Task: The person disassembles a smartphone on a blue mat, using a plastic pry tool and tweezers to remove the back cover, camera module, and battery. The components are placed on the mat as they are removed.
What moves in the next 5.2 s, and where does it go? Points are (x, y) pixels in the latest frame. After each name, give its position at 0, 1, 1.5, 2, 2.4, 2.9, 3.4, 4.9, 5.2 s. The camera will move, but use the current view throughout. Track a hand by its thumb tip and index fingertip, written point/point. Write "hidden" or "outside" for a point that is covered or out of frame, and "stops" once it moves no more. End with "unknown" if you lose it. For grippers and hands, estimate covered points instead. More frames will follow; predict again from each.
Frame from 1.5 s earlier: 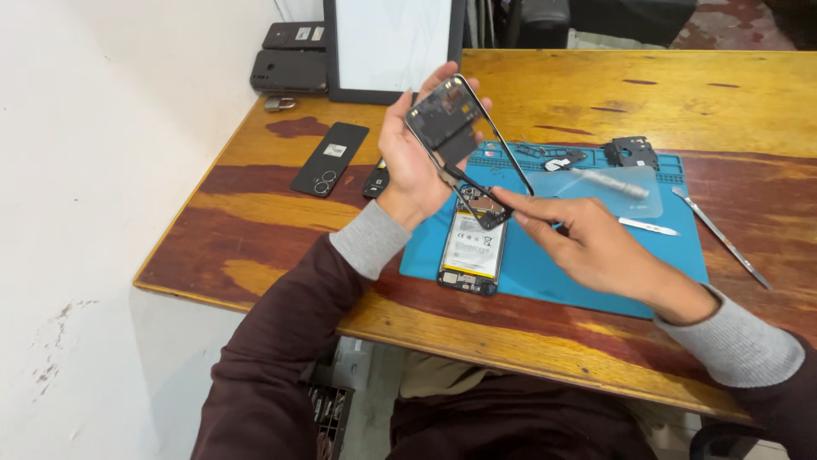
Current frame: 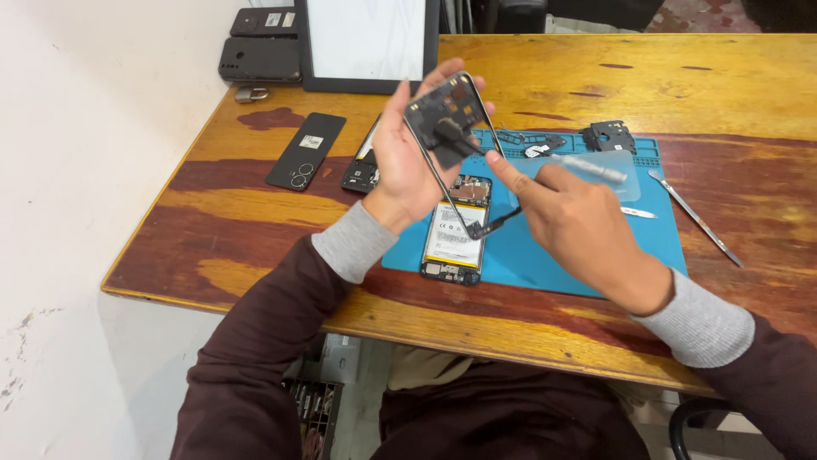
hollow phone mid-frame: (465, 155) (471, 176) (446, 137) (435, 144) (443, 161) (454, 169) (455, 166) (475, 170) (476, 168)
black cleaning brush: (493, 157) (483, 169) (469, 186) (483, 209) (489, 225) (514, 203) (505, 220) (514, 218) (520, 215)
left hand: (402, 80)/(461, 62) (408, 88)/(483, 82) (360, 68)/(427, 44) (371, 64)/(432, 61) (396, 77)/(451, 85) (410, 82)/(460, 95) (410, 80)/(462, 93) (452, 220)/(441, 215) (451, 221)/(441, 218)
right hand: (523, 194)/(490, 155) (501, 208)/(478, 157) (494, 219)/(466, 178) (509, 227)/(474, 203) (514, 241)/(478, 226) (534, 217)/(505, 204) (522, 234)/(498, 222) (538, 230)/(509, 216) (540, 228)/(513, 215)

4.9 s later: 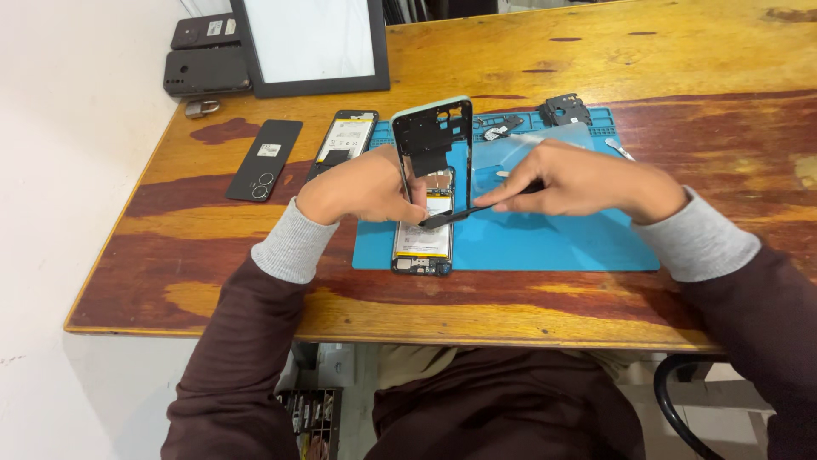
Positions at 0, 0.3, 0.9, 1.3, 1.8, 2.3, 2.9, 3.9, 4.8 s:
hollow phone mid-frame: (435, 162) (436, 161) (436, 157) (437, 159) (413, 156) (408, 207) (446, 79) (427, 166) (433, 172)
black cleaning brush: (480, 207) (484, 204) (486, 204) (483, 206) (530, 138) (469, 141) (544, 51) (479, 131) (460, 164)
left hand: (418, 215)/(407, 212) (417, 217)/(407, 215) (418, 218)/(411, 216) (417, 220)/(408, 217) (443, 180)/(438, 175) (472, 186)/(479, 169) (324, 94)/(412, 58) (379, 83)/(453, 68) (391, 87)/(464, 75)
right hand: (504, 216)/(474, 205) (505, 214)/(477, 204) (502, 220)/(467, 210) (503, 216)/(469, 203) (534, 155)/(547, 162) (490, 166)/(498, 190) (532, 99)/(521, 121) (497, 146)/(502, 156) (478, 175)/(486, 170)

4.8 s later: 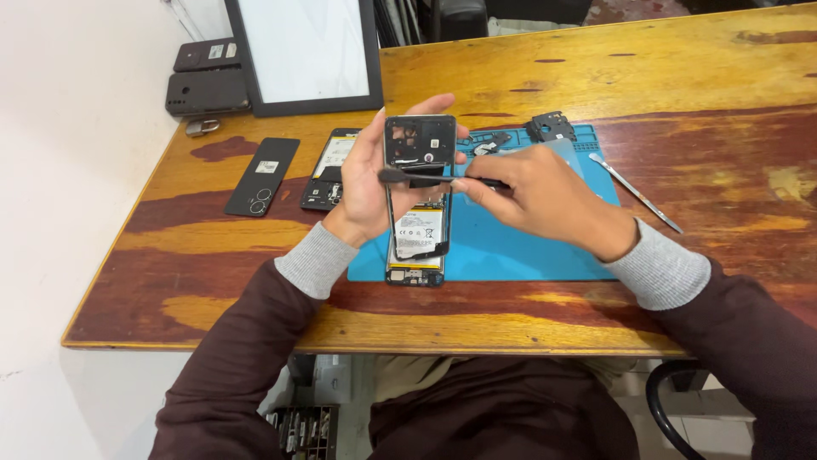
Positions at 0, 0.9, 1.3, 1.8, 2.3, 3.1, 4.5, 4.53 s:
hollow phone mid-frame: (420, 187) (417, 188) (411, 179) (407, 177) (402, 183) (397, 182) stops
black cleaning brush: (446, 179) (442, 180) (461, 164) (476, 156) (479, 151) (474, 192) (486, 207) (483, 210)
left hand: (379, 107)/(449, 96) (370, 120)/(432, 91) (360, 113)/(417, 82) (358, 106)/(418, 85) (357, 104)/(419, 94) (365, 109)/(420, 107) (350, 102)/(407, 108) (351, 103)/(409, 109)
right hand: (463, 189)/(470, 184) (458, 188)/(465, 183) (475, 172)/(489, 175) (489, 162)/(500, 162) (490, 162)/(500, 165) (485, 200)/(503, 203) (494, 217)/(521, 214) (492, 219)/(521, 216)

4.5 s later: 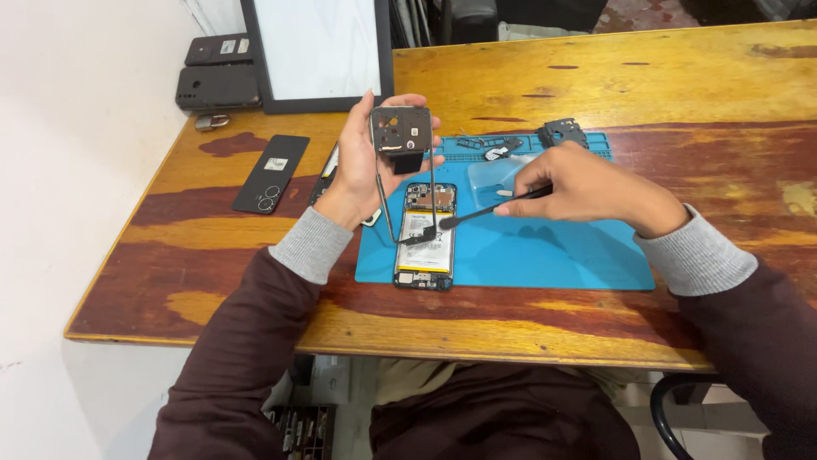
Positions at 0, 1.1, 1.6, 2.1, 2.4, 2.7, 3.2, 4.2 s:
hollow phone mid-frame: (406, 174) (455, 229) stops
black cleaning brush: (495, 207) (525, 223) (519, 232) (510, 235) (517, 233) (504, 239) (518, 233) (561, 264)
blue pry tool with silver tips: (506, 193) (506, 193) (506, 193) (506, 193) (506, 193) (506, 193) (506, 193) (527, 185)
left hand: (367, 92)/(425, 101) (475, 227)/(480, 190) (475, 233)/(477, 183) (476, 230)/(476, 181) (475, 233)/(476, 182) (475, 233)/(475, 182) (475, 232)/(475, 181) (477, 238)/(476, 182)
right hand: (504, 216)/(533, 215) (528, 224)/(563, 229) (523, 231)/(563, 235) (519, 234)/(559, 235) (521, 232)/(564, 233) (515, 238)/(551, 235) (522, 234)/(567, 231) (535, 195)/(525, 173)

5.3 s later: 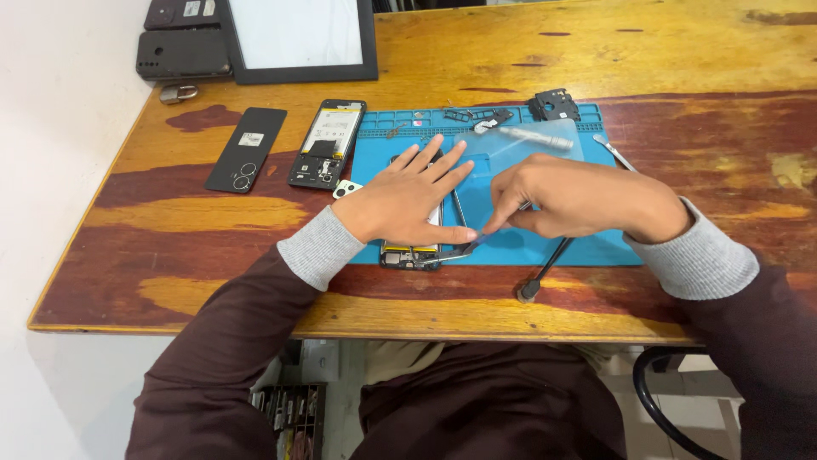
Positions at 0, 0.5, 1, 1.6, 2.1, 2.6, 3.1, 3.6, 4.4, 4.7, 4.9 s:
right hand: (509, 229)/(477, 235) (512, 233)/(481, 236) (508, 232)/(481, 237) (507, 234)/(479, 236) (502, 238)/(484, 235) (501, 236)/(477, 242) (488, 241)/(464, 243) (486, 244)/(489, 225) (481, 248)/(508, 228) (473, 251)/(514, 231) (466, 253)/(505, 233)

